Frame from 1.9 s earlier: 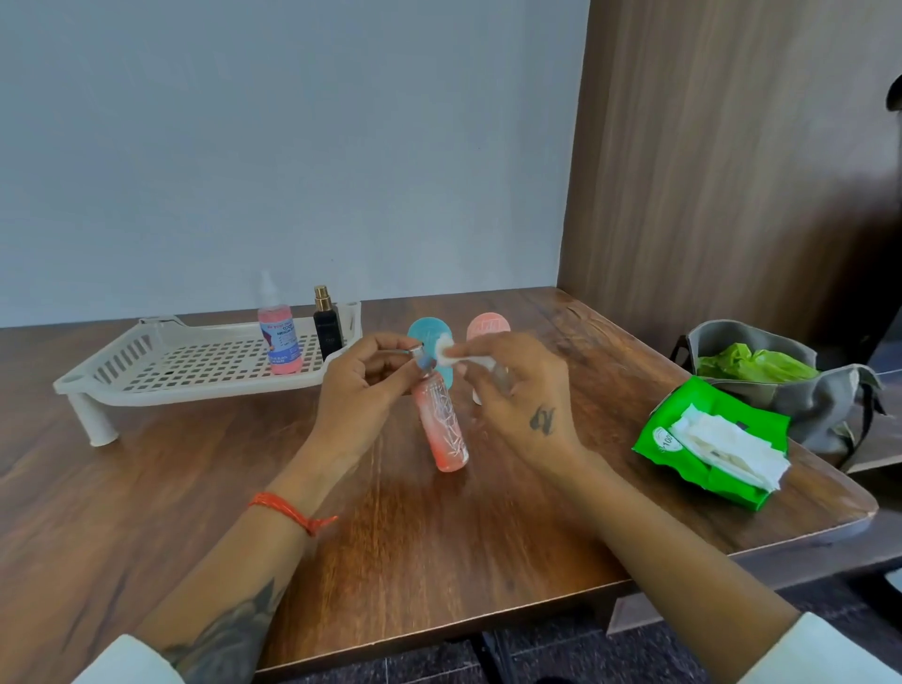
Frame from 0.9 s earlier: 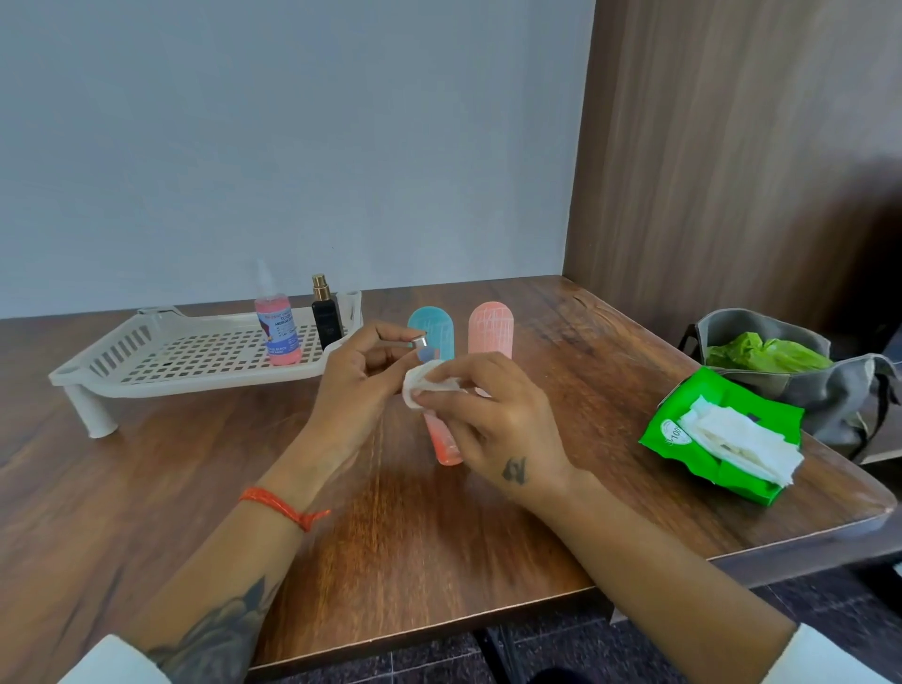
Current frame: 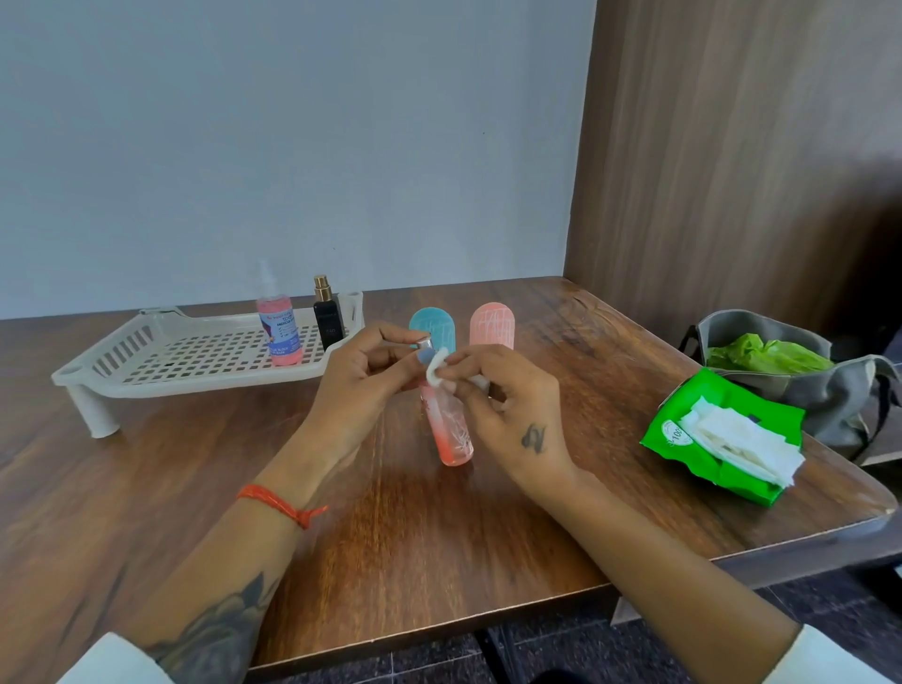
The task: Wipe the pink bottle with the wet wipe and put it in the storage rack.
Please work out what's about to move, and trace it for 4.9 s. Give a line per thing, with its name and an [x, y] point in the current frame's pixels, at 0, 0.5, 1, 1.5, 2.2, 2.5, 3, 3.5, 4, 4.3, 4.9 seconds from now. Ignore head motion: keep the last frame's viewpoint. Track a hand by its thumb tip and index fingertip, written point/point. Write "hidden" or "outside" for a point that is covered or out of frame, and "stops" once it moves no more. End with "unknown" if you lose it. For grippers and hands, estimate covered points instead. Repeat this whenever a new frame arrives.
crumpled white wet wipe: [438, 369] [433, 365] [439, 373] [441, 368] [460, 364] [453, 375] [440, 372] [437, 371] [456, 362] [433, 392] [421, 395]
right hand: [452, 375]/[449, 367] [447, 376]/[438, 365] [444, 389]/[439, 378] [460, 373]/[450, 370] [472, 368]/[467, 353] [469, 373]/[459, 371] [460, 378]/[444, 372] [457, 383]/[440, 372] [474, 364]/[463, 355] [454, 400]/[432, 391] [452, 411]/[422, 399]

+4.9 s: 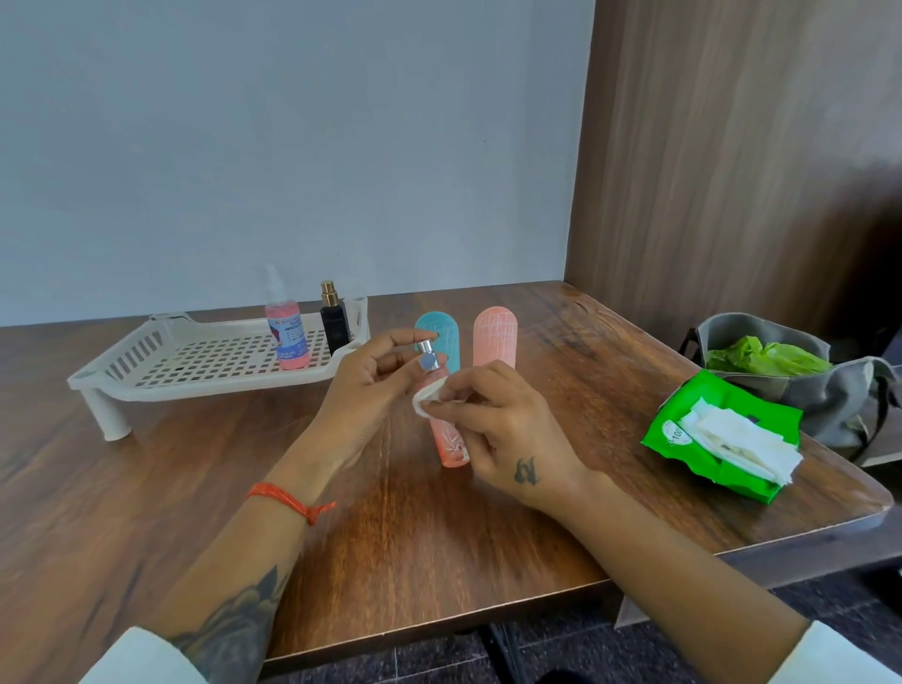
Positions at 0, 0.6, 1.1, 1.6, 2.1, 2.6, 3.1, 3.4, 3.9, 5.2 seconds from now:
crumpled white wet wipe: [427, 396] [430, 400] [439, 405] [454, 388] [455, 459] [451, 380] [460, 378] [442, 404] [459, 373] [460, 448]
right hand: [457, 412]/[429, 400] [462, 410]/[438, 397] [458, 421]/[442, 402] [466, 401]/[454, 382] [468, 466]/[461, 470] [470, 390]/[454, 378] [466, 389]/[461, 367] [454, 412]/[439, 400] [468, 385]/[462, 359] [471, 446]/[453, 449]

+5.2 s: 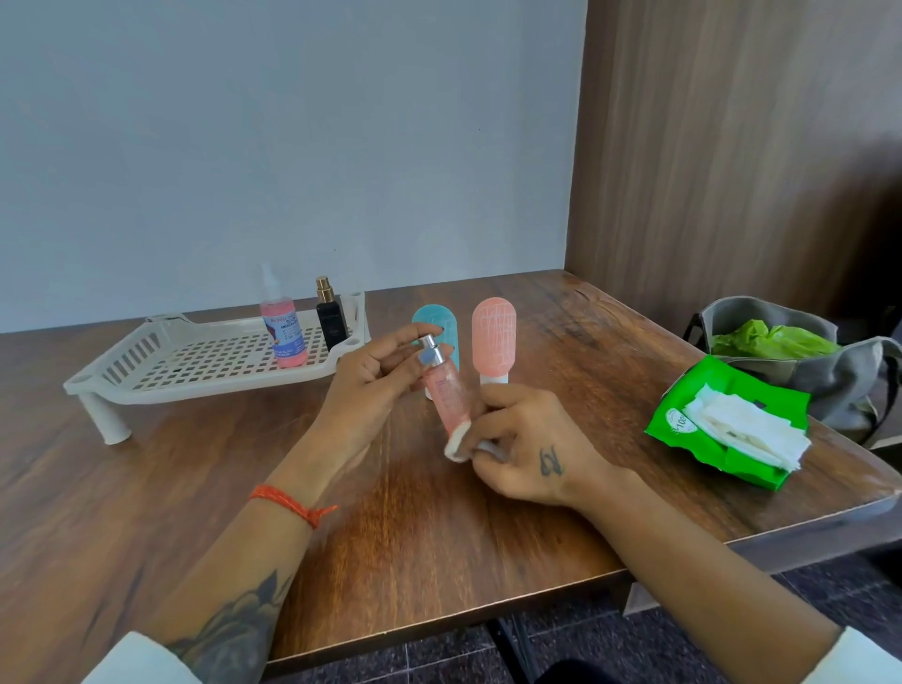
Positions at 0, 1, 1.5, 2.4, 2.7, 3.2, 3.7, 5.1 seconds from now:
crumpled white wet wipe: [459, 443] [450, 373] [460, 425] [446, 407] [452, 457] [455, 357] [460, 362] [466, 368]
left hand: [429, 353]/[439, 328] [440, 354]/[451, 322] [446, 364]/[449, 326] [446, 360]/[444, 323] [445, 360]/[445, 324] [458, 374]/[450, 317] [463, 396]/[455, 322] [454, 398]/[450, 321]
right hand: [470, 440]/[453, 444] [457, 384]/[454, 370] [463, 426]/[462, 422] [455, 422]/[443, 412] [458, 470]/[452, 475] [480, 370]/[465, 354] [480, 373]/[467, 357] [488, 370]/[473, 362]

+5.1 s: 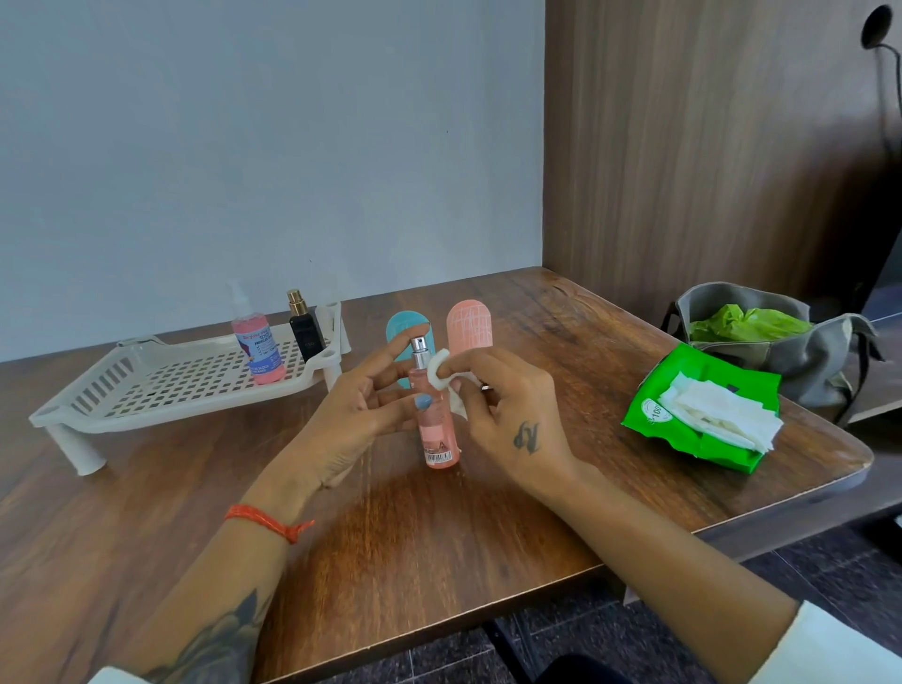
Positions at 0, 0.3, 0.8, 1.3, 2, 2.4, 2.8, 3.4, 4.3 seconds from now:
crumpled white wet wipe: [441, 372] [426, 374] [433, 371] [446, 365] [445, 417] [433, 444] [444, 369] [440, 462] [442, 375]
right hand: [463, 373]/[447, 366] [444, 385]/[429, 373] [463, 372]/[442, 367] [460, 365]/[450, 353] [454, 413]/[440, 409] [442, 448]/[423, 443] [457, 381]/[445, 364] [454, 454]/[432, 456] [462, 386]/[441, 379]

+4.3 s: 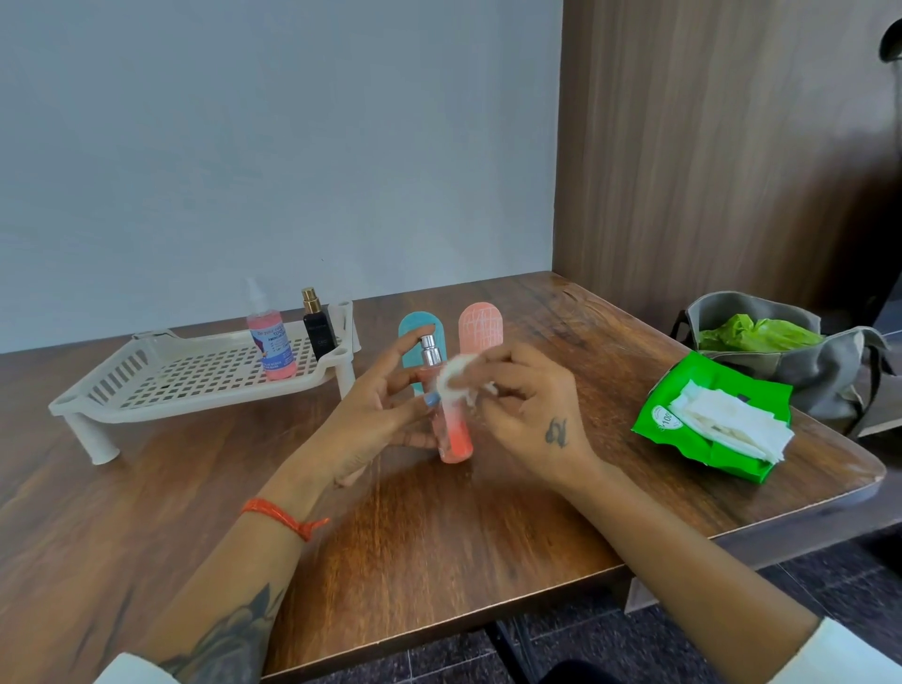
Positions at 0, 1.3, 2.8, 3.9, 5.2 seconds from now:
crumpled white wet wipe: [454, 377] [471, 440] [464, 366] [468, 393] [485, 368]
left hand: [445, 398]/[436, 328] [450, 418]/[432, 330] [462, 425]/[446, 319] [466, 429]/[449, 323] [462, 422]/[429, 321]
right hand: [474, 388]/[453, 380] [474, 432]/[469, 439] [473, 362]/[451, 356] [478, 401]/[471, 388] [505, 366]/[479, 363]

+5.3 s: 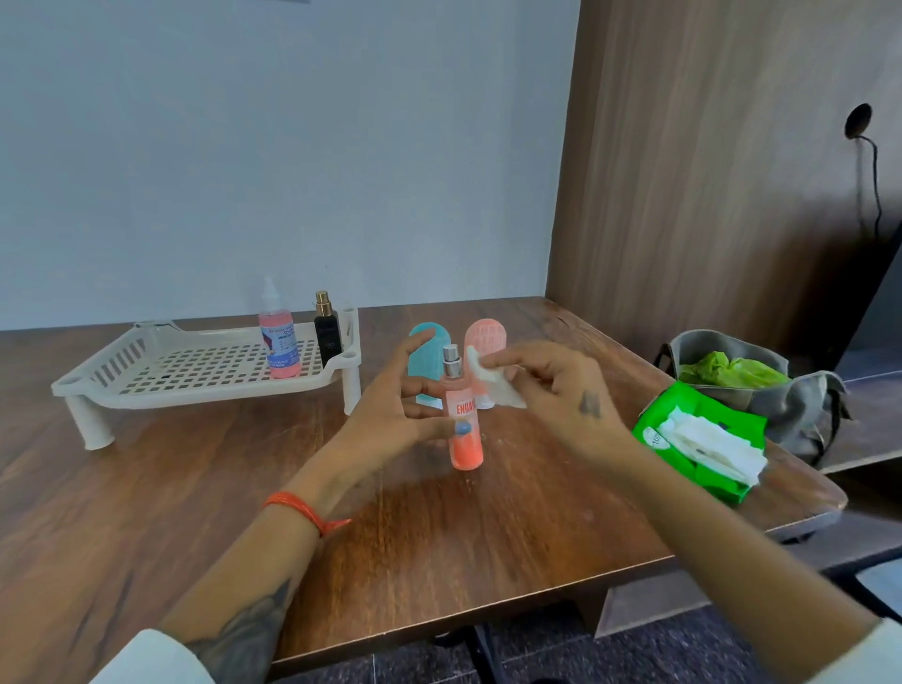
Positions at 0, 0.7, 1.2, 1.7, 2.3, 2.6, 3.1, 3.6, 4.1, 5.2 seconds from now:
coral-pink spray bottle with silver nozzle: [461, 412] [448, 379] [449, 385] [460, 415] [467, 416] [464, 416] [455, 408] [455, 412] [441, 403] [220, 308]
crumpled white wet wipe: [490, 378] [479, 437] [496, 447] [445, 352] [483, 370] [488, 387] [493, 423] [495, 440] stops
left hand: [467, 429]/[438, 332] [448, 399]/[415, 316] [452, 405]/[416, 309] [467, 425]/[438, 320] [470, 434]/[448, 325] [469, 433]/[445, 324] [456, 423]/[433, 329] [456, 423]/[436, 333] [448, 418]/[435, 326] [157, 283]/[183, 290]
right hand: [516, 366]/[486, 359] [486, 444]/[476, 421] [513, 452]/[500, 441] [451, 400]/[430, 359] [495, 354]/[471, 351] [498, 358]/[476, 366] [500, 424]/[487, 410] [478, 341]/[474, 328] [431, 340]/[425, 332] [206, 265]/[203, 255]

